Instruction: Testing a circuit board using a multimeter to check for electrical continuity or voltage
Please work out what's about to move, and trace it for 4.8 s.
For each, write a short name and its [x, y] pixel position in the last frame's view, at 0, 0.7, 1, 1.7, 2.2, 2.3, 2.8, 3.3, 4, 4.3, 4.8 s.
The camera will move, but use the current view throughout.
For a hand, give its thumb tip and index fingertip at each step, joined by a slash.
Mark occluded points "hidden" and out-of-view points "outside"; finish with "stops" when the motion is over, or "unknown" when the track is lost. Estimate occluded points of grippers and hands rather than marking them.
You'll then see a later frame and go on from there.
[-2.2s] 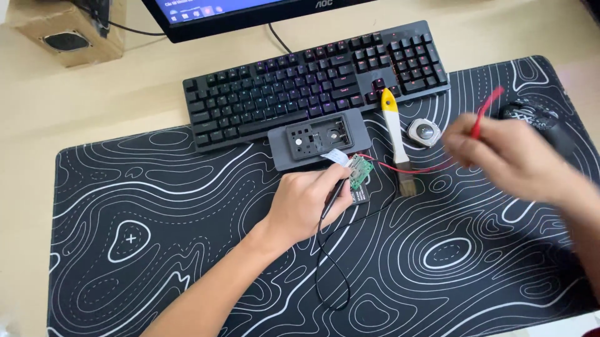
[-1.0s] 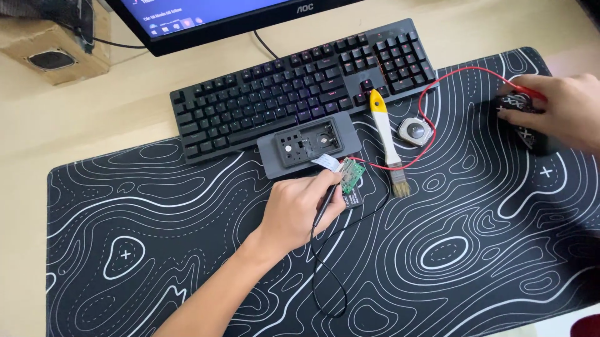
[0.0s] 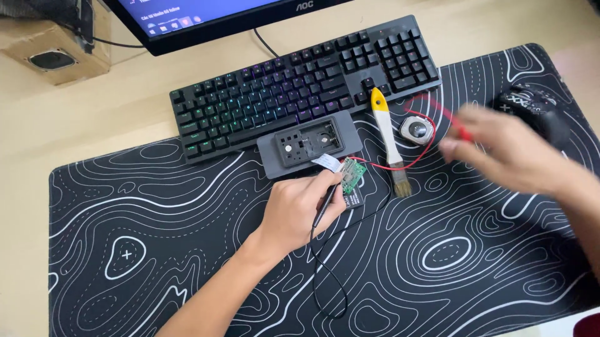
red multimeter probe: [459, 128] [378, 156] [382, 163] [381, 165] [383, 166] [384, 168] stops
right hand: [447, 149]/[451, 160] [361, 166]/[358, 167] [363, 176]/[360, 170] [358, 174]/[355, 170] [358, 175]/[356, 172] [357, 178]/[356, 174] [358, 184]/[356, 176] [359, 184]/[357, 176] [360, 183]/[357, 174] [361, 182]/[358, 176] [362, 184]/[361, 179]

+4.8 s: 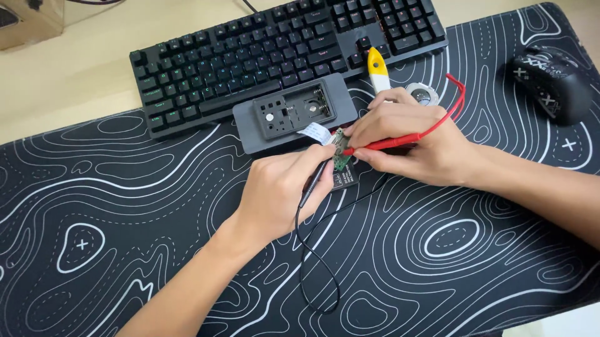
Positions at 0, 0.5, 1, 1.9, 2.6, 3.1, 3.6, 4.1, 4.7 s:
black multimeter probe: [312, 183] [310, 187] [311, 182] [310, 185] [312, 183] [310, 184] [311, 183] [313, 179] [300, 181]

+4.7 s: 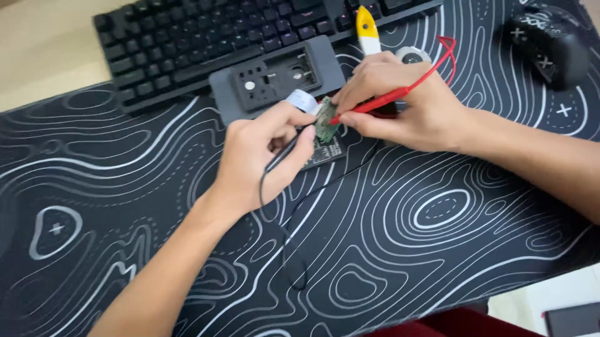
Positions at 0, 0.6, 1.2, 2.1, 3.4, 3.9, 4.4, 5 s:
red multimeter probe: [372, 104] [382, 97] [383, 96] [383, 96] [379, 104] [379, 106] [378, 108] [376, 114]
green circuit board with ribbon cable: [325, 120] [323, 120] [324, 119] [323, 117] [324, 107] stops
left hand: [310, 131]/[311, 132] [299, 143]/[294, 147] [302, 142]/[295, 144] [309, 133]/[306, 138] [307, 128]/[311, 118] [308, 131]/[312, 120] stops
right hand: [340, 125]/[340, 114] [348, 108]/[351, 104] [349, 104]/[354, 99] [351, 109]/[353, 106] [351, 119]/[345, 112] [349, 119]/[345, 112] [348, 121]/[344, 115] [347, 127]/[343, 120]

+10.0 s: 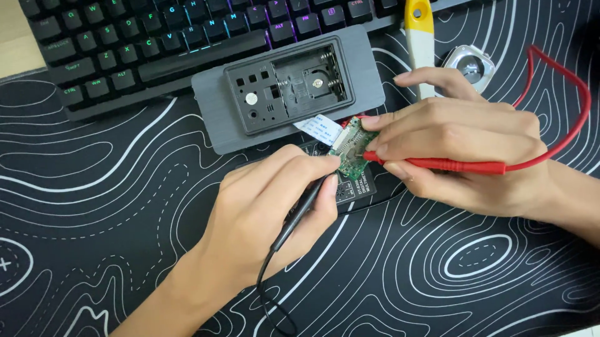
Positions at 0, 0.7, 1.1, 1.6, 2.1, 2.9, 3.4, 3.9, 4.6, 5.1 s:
black multimeter probe: [297, 214] [300, 205] [294, 211] [292, 212] [291, 211] [288, 209] [288, 214] [282, 221] [288, 217] [300, 207]
left hand: [333, 176]/[333, 167] [335, 176]/[338, 162] [330, 180]/[335, 171] [330, 180]/[335, 174] [331, 182]/[336, 177] [327, 183]/[336, 176] [327, 189]/[334, 175] [322, 192]/[329, 190] [326, 188]/[333, 181] [336, 175]/[340, 174]

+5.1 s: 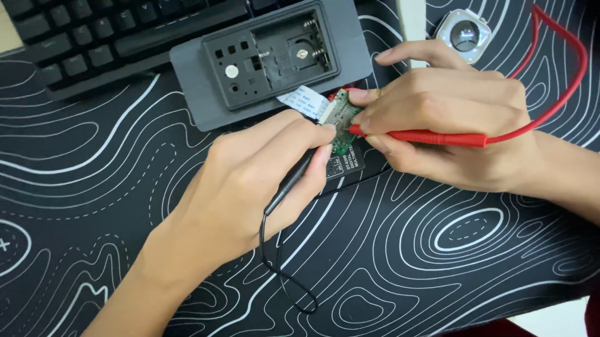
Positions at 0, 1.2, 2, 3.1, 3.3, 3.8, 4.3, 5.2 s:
black multimeter probe: [289, 182] [285, 179] [278, 182] [280, 189] [278, 190] [276, 190] [284, 189] [287, 189]
left hand: [325, 148]/[328, 147] [324, 149]/[329, 146] [319, 157]/[323, 157] [316, 158]/[319, 157] [313, 159]/[316, 158] [313, 159]/[320, 157] [317, 154]/[324, 152] [320, 159]/[333, 152]

